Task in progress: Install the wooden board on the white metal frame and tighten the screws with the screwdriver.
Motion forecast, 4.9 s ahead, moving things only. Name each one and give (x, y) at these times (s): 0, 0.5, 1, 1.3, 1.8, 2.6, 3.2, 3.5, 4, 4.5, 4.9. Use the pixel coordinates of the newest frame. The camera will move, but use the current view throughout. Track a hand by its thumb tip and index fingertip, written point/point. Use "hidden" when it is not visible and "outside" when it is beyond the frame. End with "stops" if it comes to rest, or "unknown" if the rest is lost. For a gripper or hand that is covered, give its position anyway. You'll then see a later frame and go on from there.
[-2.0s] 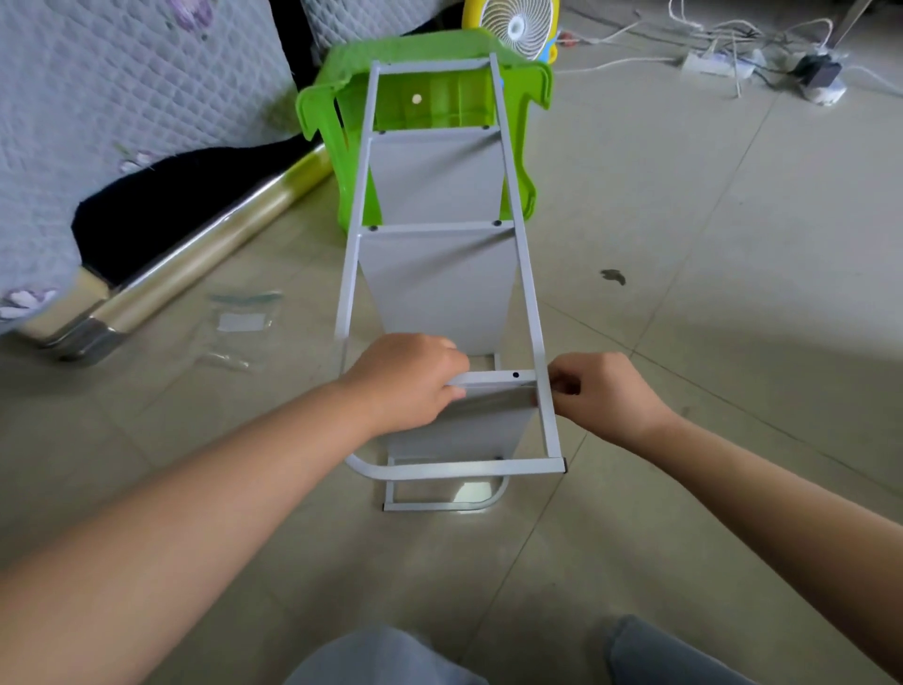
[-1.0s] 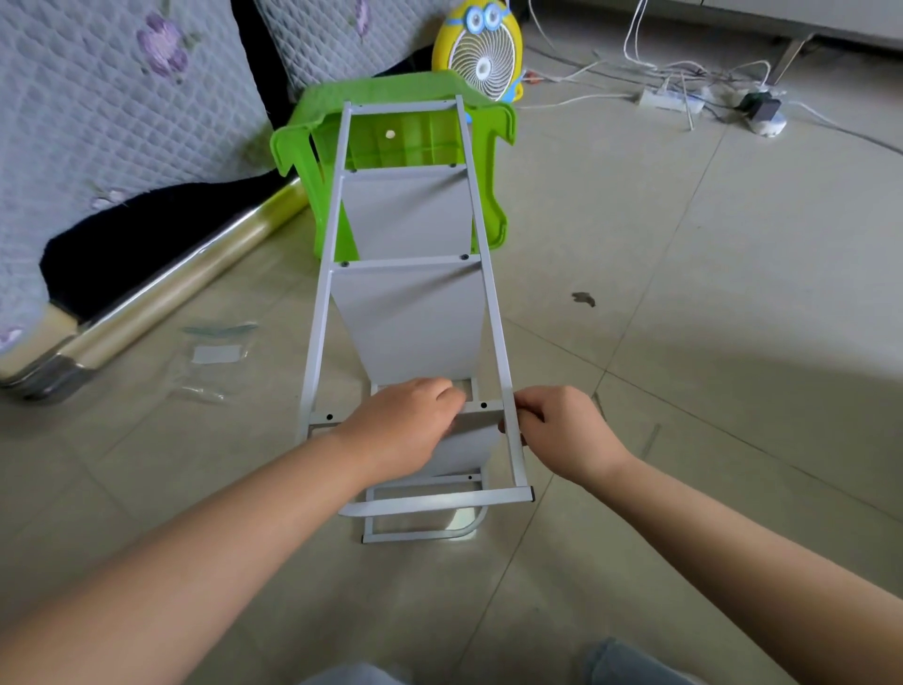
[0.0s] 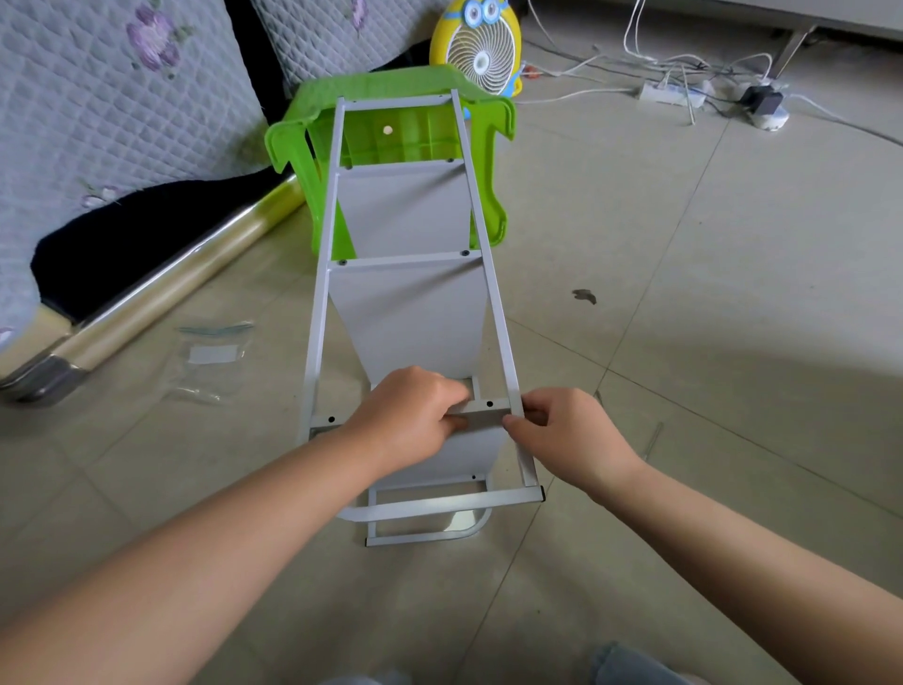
white wooden board: (454, 452) (458, 450) (460, 451) (459, 451) (460, 450) (463, 455) (461, 453) (465, 459) (472, 448) (478, 441) (480, 449)
black screw: hidden hidden hidden hidden hidden hidden hidden hidden (561, 432) (558, 417) (554, 402)
left hand: (468, 405)/(457, 408) (474, 406)/(469, 408) (477, 410)/(472, 416) (478, 412)/(479, 409) (481, 405)/(457, 403) (484, 403)/(455, 409) (476, 398)/(450, 411) (486, 390)/(467, 393) (475, 405)/(452, 411) stops
right hand: (509, 410)/(517, 421) (519, 417)/(502, 418) (524, 422)/(518, 439) (524, 417)/(521, 432) (528, 414)/(515, 431) (530, 408)/(530, 429) (532, 418)/(515, 427) (551, 408)/(539, 410) (600, 451)/(601, 458) (565, 435)/(561, 431) (565, 393)/(553, 384)

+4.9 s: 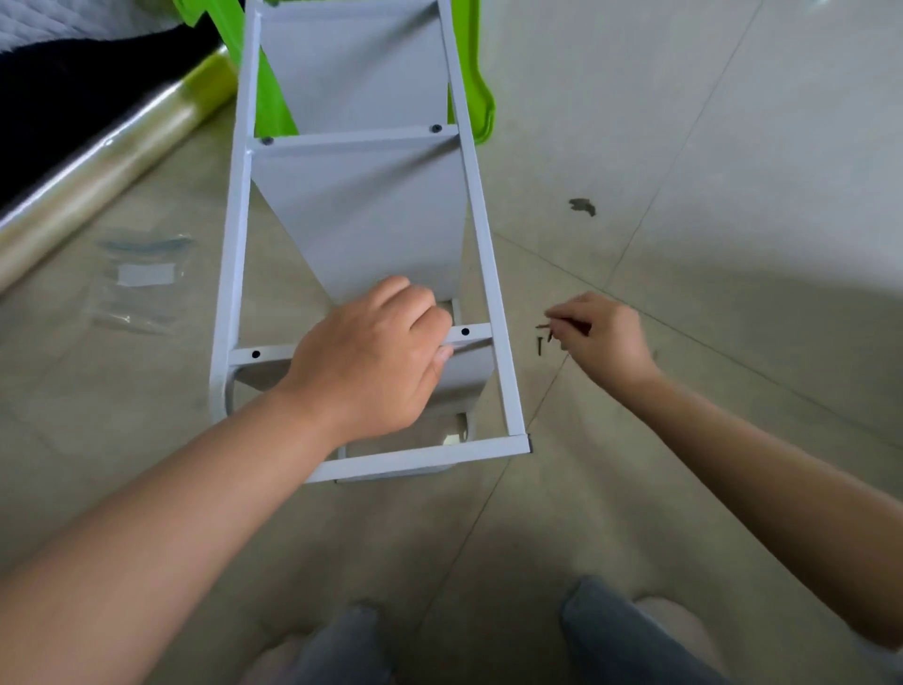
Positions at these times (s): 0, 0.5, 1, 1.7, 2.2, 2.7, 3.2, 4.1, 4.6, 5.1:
white wooden board: (451, 384) (450, 378) (441, 376) (409, 384) (412, 390) (406, 391) (406, 400) stops
black screw: (545, 326) (486, 317) (463, 327) (465, 330) (467, 331) (464, 329) (470, 334) hidden hidden (464, 330)
left hand: (438, 330)/(419, 335) (437, 339)/(422, 350) (426, 345)/(403, 365) (411, 344)/(393, 354) (414, 341)/(395, 353) (411, 358)/(383, 358) (424, 347)/(399, 342) (429, 330)/(411, 326) (430, 334)/(399, 339) (428, 328)/(409, 324)
right hand: (558, 315)/(545, 305) (502, 288)/(484, 289) (478, 299)/(461, 303) (504, 320)/(484, 327) (551, 328)/(514, 337) (453, 310)/(455, 319) (521, 337)/(509, 338) (535, 346)/(513, 339) (445, 320)/(490, 339) (496, 301)/(493, 322)

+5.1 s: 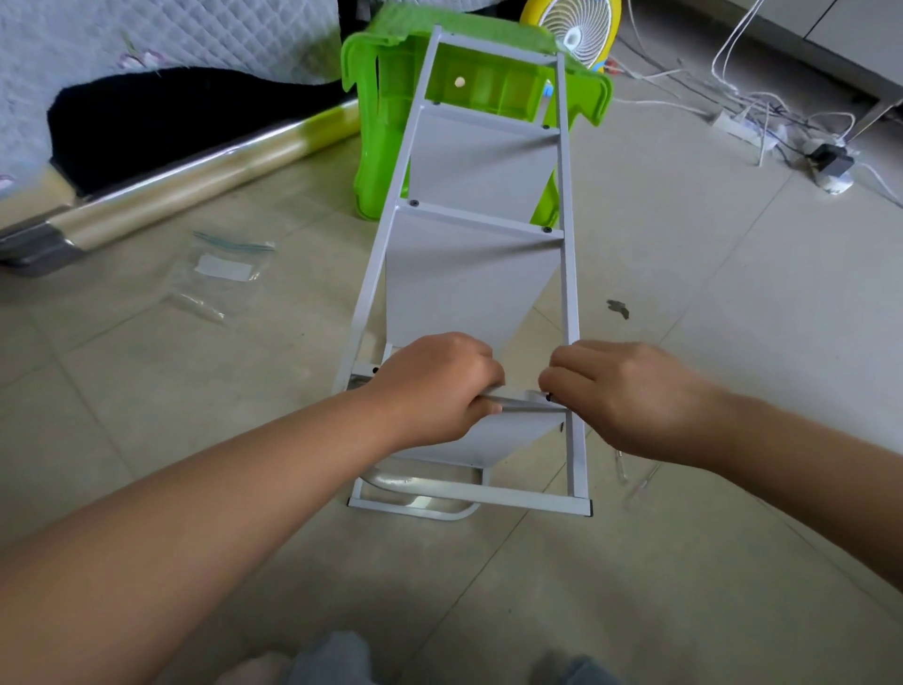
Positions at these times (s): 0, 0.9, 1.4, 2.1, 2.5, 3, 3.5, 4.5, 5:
white metal shelf frame: (473, 268) (474, 269) (477, 272) (475, 272) (480, 267) (502, 273) (503, 274) (478, 271) (479, 274)
white wooden board: (473, 441) (481, 440) (487, 439) (490, 435) (500, 431) (519, 437) (522, 435) (494, 436) (495, 439)
black screw: (549, 397) hidden hidden hidden (546, 396) (546, 396) (546, 396) (575, 394) (565, 397)
clear-handled screwdriver: (619, 465) (619, 465) (619, 465) (619, 465) (619, 465) (623, 426) (615, 407) (673, 357) (645, 358)
left hand: (514, 387)/(491, 379) (509, 395)/(479, 393) (495, 413)/(470, 407) (491, 417)/(477, 410) (506, 402)/(470, 403) (538, 398)/(522, 388) (549, 394)/(531, 401) (511, 381)/(489, 380) (515, 383)/(493, 388)
right hand: (580, 380)/(572, 396) (576, 382)/(578, 397) (560, 394)/(574, 415) (560, 426)/(573, 416) (663, 412)/(683, 436) (623, 451)/(627, 450) (619, 430)/(616, 436) (654, 315)/(658, 327) (624, 325)/(616, 340)

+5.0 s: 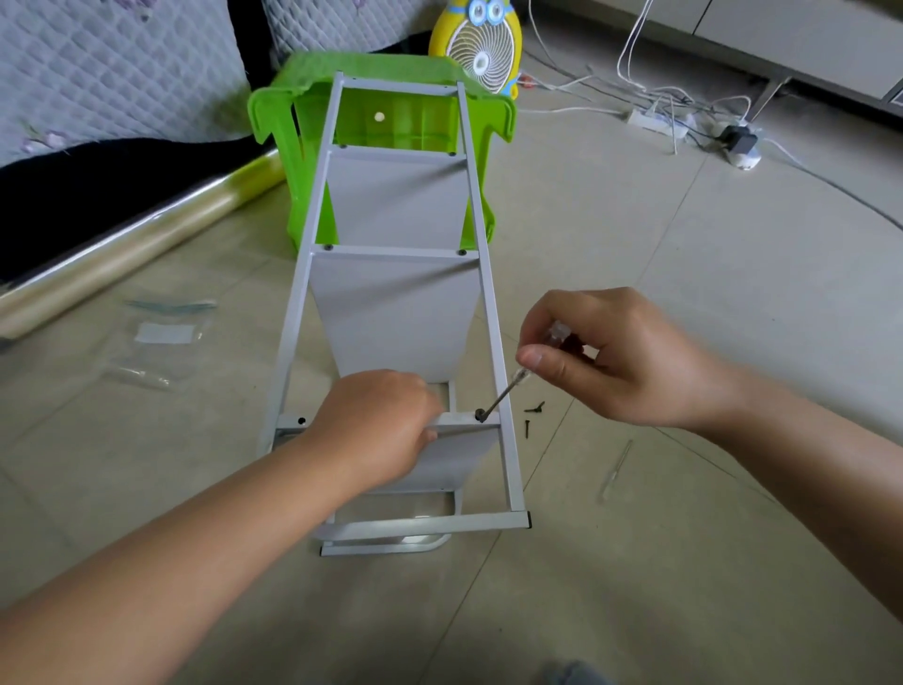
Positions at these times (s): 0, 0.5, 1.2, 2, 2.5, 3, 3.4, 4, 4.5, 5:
white wooden board: (437, 462) (435, 461) (433, 462) (423, 462) stops
clear-handled screwdriver: (525, 370) (523, 365) (521, 366) (518, 373) (501, 367) (516, 375) (497, 385) (496, 381) (508, 385) (497, 404)
left hand: (448, 404)/(430, 411) (447, 402)/(429, 409) (447, 406)/(422, 418) (424, 406)/(386, 419) (424, 408)/(386, 419) (421, 410)/(391, 417) (422, 409)/(392, 416) (417, 405)/(391, 405) (421, 408)/(395, 410) (377, 455)/(375, 440)
right hand: (512, 339)/(516, 351) (515, 328)/(514, 342) (494, 342)/(516, 347) (555, 353)/(544, 359) (467, 341)/(526, 332) (530, 346)/(553, 349) (470, 345)/(539, 334) (490, 335)/(501, 331) (507, 361)/(526, 342) (497, 352)/(547, 360)

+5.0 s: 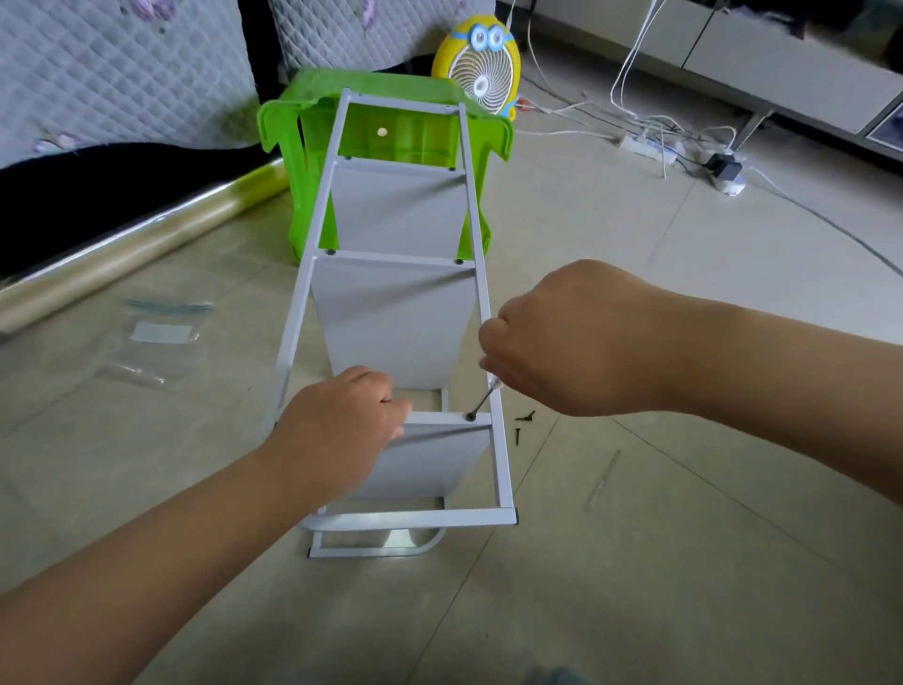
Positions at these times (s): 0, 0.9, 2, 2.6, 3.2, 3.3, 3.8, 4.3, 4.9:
white metal shelf frame: (395, 309) (393, 308) (396, 311) (423, 306) (431, 314) (428, 313) (422, 311) stops
white wooden board: (413, 462) (416, 461) (416, 467) (462, 458) (452, 442) (451, 441) (444, 449) (441, 449) (439, 457)
clear-handled screwdriver: (492, 387) (483, 399) (536, 344) (568, 472) (572, 491) stops
left hand: (372, 454)/(371, 438) (380, 437)/(369, 430) (408, 403)/(399, 403) (505, 410)/(503, 403) (503, 433)/(518, 401) (497, 435)/(515, 410) (495, 430)/(501, 409) (487, 432)/(497, 409) (485, 427)/(498, 412)
right hand: (492, 351)/(538, 357) (530, 332)/(540, 361) (546, 315)/(582, 351) (580, 472)/(584, 498) (521, 433)/(528, 430) (514, 431)/(518, 427) (530, 458)/(525, 456) (532, 454)/(528, 453) (500, 495)/(506, 488)

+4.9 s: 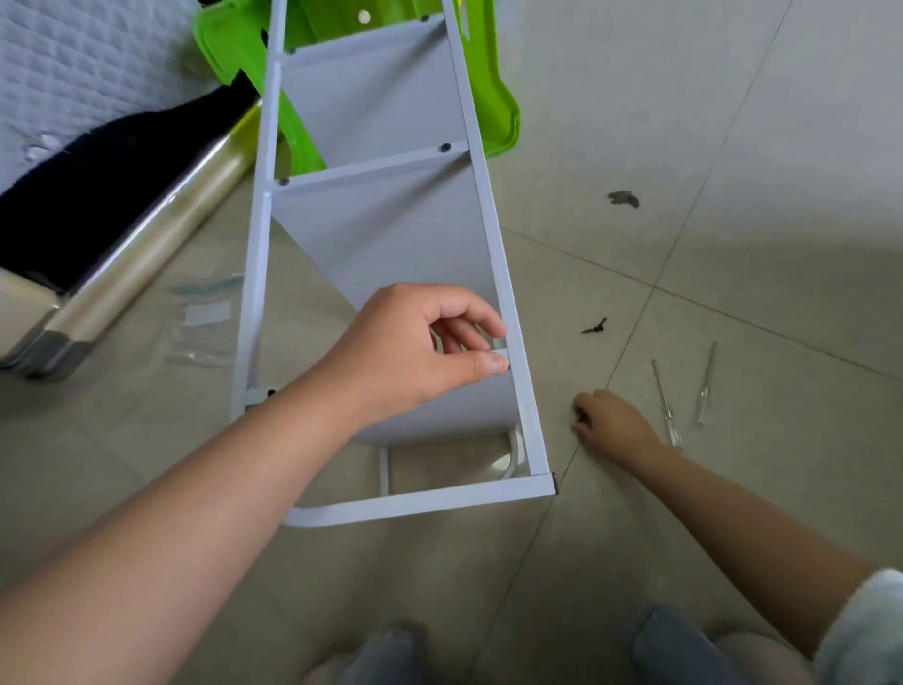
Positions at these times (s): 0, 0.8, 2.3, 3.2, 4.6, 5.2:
white metal shelf frame: (374, 229) (347, 215) (300, 241) (287, 250) (278, 264) (293, 251)
white wooden board: (444, 414) (391, 416) (347, 425) (338, 438) (333, 447) (348, 448)
black screw: hidden (328, 296) (222, 398) hidden (275, 389) hidden
left hand: (506, 364)/(512, 344) (337, 382)/(321, 304) (262, 388)/(221, 387) (255, 415)/(232, 416) (261, 397)/(228, 392) (263, 400)/(249, 387)
right hand: (573, 419)/(581, 411) (391, 280)/(377, 290) (293, 373)/(295, 397) (310, 386)/(308, 390) (251, 414)/(290, 375) (257, 391)/(294, 388)

